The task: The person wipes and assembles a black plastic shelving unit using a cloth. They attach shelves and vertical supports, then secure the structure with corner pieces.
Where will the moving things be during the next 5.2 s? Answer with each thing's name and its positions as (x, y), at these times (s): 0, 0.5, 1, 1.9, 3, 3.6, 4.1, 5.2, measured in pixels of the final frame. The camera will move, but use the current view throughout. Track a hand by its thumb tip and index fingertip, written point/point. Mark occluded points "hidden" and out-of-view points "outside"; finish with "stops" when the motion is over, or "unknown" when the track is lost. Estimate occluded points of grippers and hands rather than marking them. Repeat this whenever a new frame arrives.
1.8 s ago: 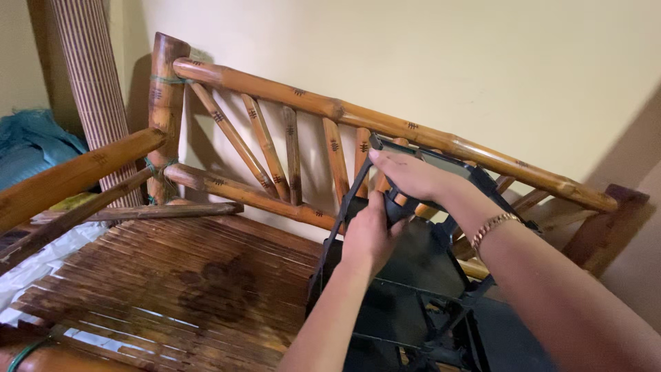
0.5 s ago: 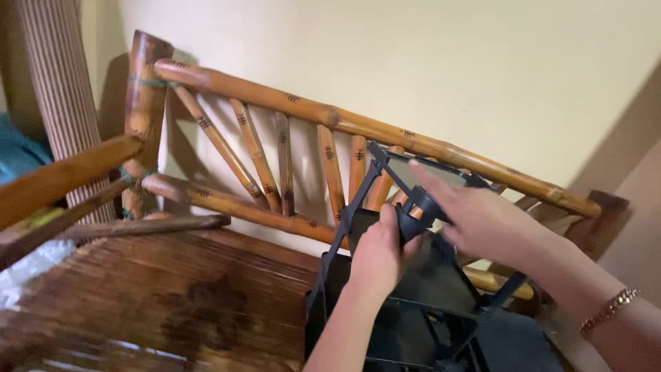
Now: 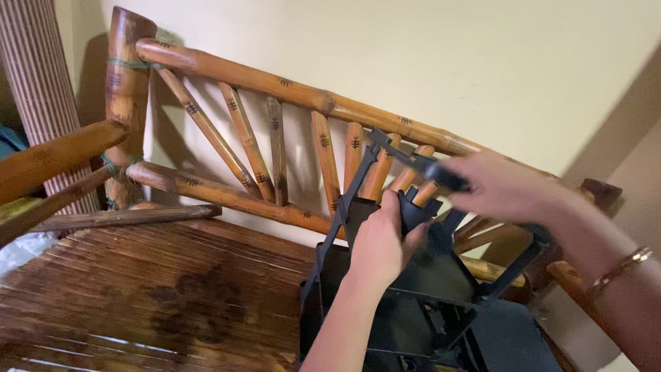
black plastic shelving unit: (418, 279) (413, 281) (417, 279) (427, 283) (453, 279) (458, 285) (462, 266) (388, 254)
left hand: (428, 227)/(396, 210) (421, 230)/(391, 202) (421, 227)/(389, 209) (425, 230)/(391, 208) (409, 226)/(385, 195) (419, 217)/(380, 150) (450, 216)/(409, 168) (459, 253)/(428, 218)
right hand: (449, 201)/(434, 191) (446, 201)/(439, 180) (434, 215)/(434, 199) (427, 221)/(439, 202) (339, 157)/(352, 119) (606, 109)/(625, 69) (482, 200)/(477, 167) (478, 267)/(490, 238)

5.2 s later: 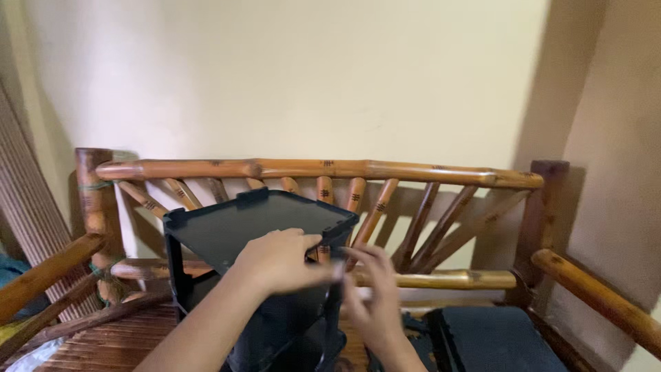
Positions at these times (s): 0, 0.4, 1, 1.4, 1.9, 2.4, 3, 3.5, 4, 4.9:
black plastic shelving unit: (263, 289) (300, 293) (308, 290) (293, 298) (310, 294) (311, 287) (296, 280) (301, 280) (281, 296) (294, 295)
left hand: (327, 272)/(314, 246) (292, 265)/(314, 240) (354, 256)/(353, 203) (252, 244)/(238, 225) (238, 212)/(214, 179) (251, 269)/(277, 237) (358, 240)/(360, 220) (355, 229)/(359, 222) (231, 205)/(213, 223) (242, 211)/(232, 223)
right hand: (349, 279)/(351, 251) (349, 332)/(360, 303) (414, 282)/(425, 256) (255, 243)/(269, 199) (344, 145)/(351, 112) (372, 254)/(386, 232) (343, 287)/(361, 250) (352, 284)/(364, 250) (329, 127)/(357, 94) (313, 193)/(330, 165)

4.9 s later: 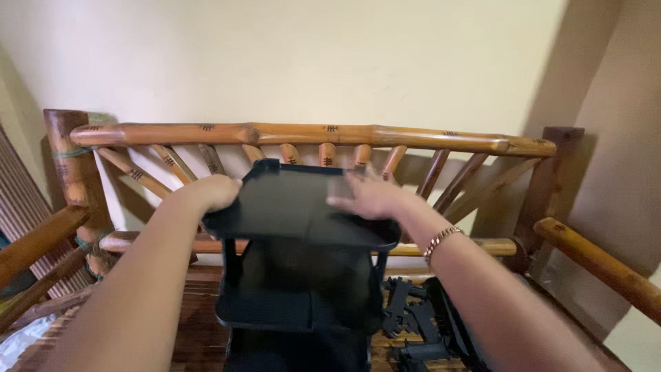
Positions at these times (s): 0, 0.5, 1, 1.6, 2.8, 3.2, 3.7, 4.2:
black plastic shelving unit: (302, 271) (294, 270) (299, 264) (312, 256) (292, 259) (282, 265) (266, 246) (266, 246)
left hand: (240, 181)/(229, 194) (236, 181)/(227, 195) (229, 194)/(229, 195) (244, 187)/(245, 185) (314, 240)/(308, 205) (334, 231)/(312, 191) (493, 287)/(482, 258) (441, 316)/(434, 279)
right hand: (326, 164)/(343, 134) (376, 207)/(366, 216) (380, 202)/(373, 206) (389, 192)/(381, 198) (365, 185)/(360, 183) (398, 221)/(389, 223) (495, 288)/(495, 274) (447, 350)/(432, 322)

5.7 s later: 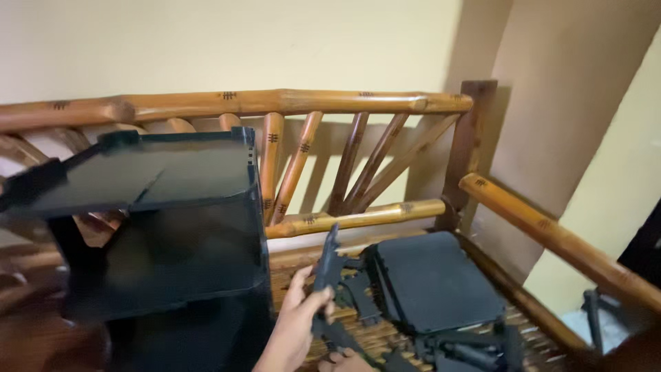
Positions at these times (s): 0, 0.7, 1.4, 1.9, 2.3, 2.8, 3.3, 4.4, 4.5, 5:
black plastic shelving unit: (160, 253) (160, 253) (167, 264) (192, 280) (171, 266) stops
olive green cloth: hidden (369, 240) (371, 267) (382, 267) (353, 275) (379, 244) (354, 256) (367, 247) (358, 240) (341, 257)
black plastic shelf support: (325, 274) (330, 268) (341, 280) (348, 268) (326, 287) (322, 268) (323, 276) (313, 276) (319, 283) (310, 292)
left hand: (328, 289)/(325, 267) (317, 275)/(331, 267) (264, 228)/(247, 199) (121, 266)/(83, 234) (325, 293)/(320, 285) (317, 280)/(322, 290) (317, 280)/(317, 277) (309, 285)/(310, 299) (313, 287)/(311, 308) (309, 293)/(308, 310)
right hand: (334, 354)/(338, 353) (390, 236)/(380, 223) (379, 251)/(371, 252) (390, 247)/(381, 244) (359, 255)/(350, 251) (394, 246)/(382, 246) (354, 240)/(347, 240) (363, 248)/(354, 248) (354, 255)/(345, 252) (338, 253)/(331, 253)

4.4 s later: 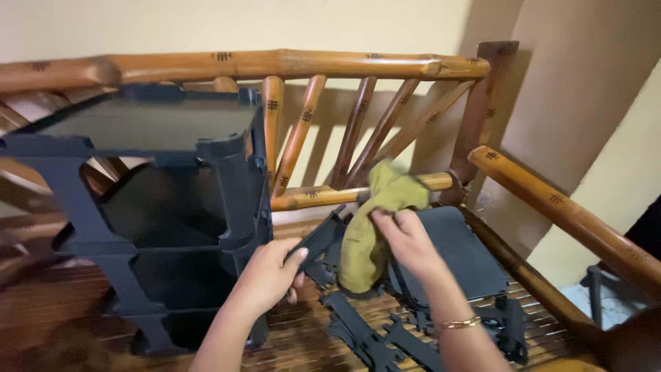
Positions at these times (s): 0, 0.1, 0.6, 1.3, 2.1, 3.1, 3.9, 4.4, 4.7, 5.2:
olive green cloth: (377, 217) (369, 209) (348, 227) (338, 235) (327, 219) (343, 245) (341, 241) (341, 253) (366, 248) (317, 266)
black plastic shelf support: (315, 243) (321, 251) (310, 259) (298, 265) (286, 268) (323, 241) (324, 254) (324, 253) (301, 231) (297, 237)
left hand: (310, 252)/(309, 266) (314, 254)/(311, 275) (310, 260)/(307, 278) (294, 267)/(305, 256) (284, 256)/(295, 262) (317, 245)/(322, 249) (315, 254)/(315, 242) (316, 253)/(318, 238) (290, 237)/(295, 225) (294, 246)/(296, 240)
right hand: (370, 219)/(360, 218) (360, 225)/(350, 221) (342, 221)/(335, 221) (338, 221)/(331, 221) (315, 244)/(312, 230) (341, 235)/(337, 234) (342, 237)/(347, 215) (343, 248)/(347, 222) (382, 209)/(375, 202) (335, 228)/(320, 224)

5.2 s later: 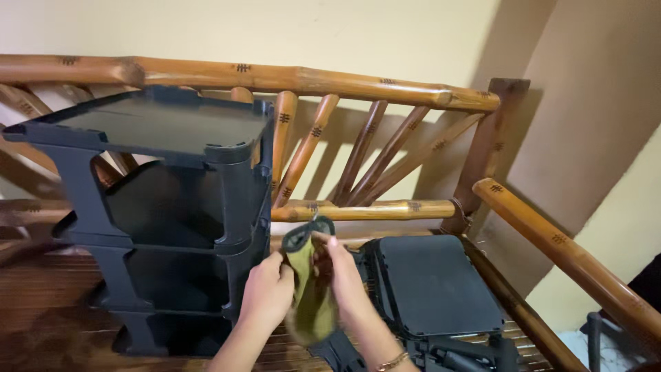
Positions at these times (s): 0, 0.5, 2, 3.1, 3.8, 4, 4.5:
olive green cloth: (310, 284) (300, 293) (308, 319) (319, 324) (316, 316) (321, 318) (316, 301)
black plastic shelf support: (292, 253) (286, 247) (302, 270) (313, 268) stops
left hand: (289, 262)/(292, 256) (281, 258)/(284, 240) (288, 274)/(294, 261) (303, 285)/(310, 261) (301, 279)/(309, 255) (301, 280)/(312, 257) (299, 280)/(305, 257)
right hand: (331, 246)/(317, 241) (311, 251)/(309, 256) (319, 255)/(321, 245) (325, 256)/(334, 248) (323, 255)/(333, 248) (328, 251)/(336, 245) (328, 246)/(328, 252)

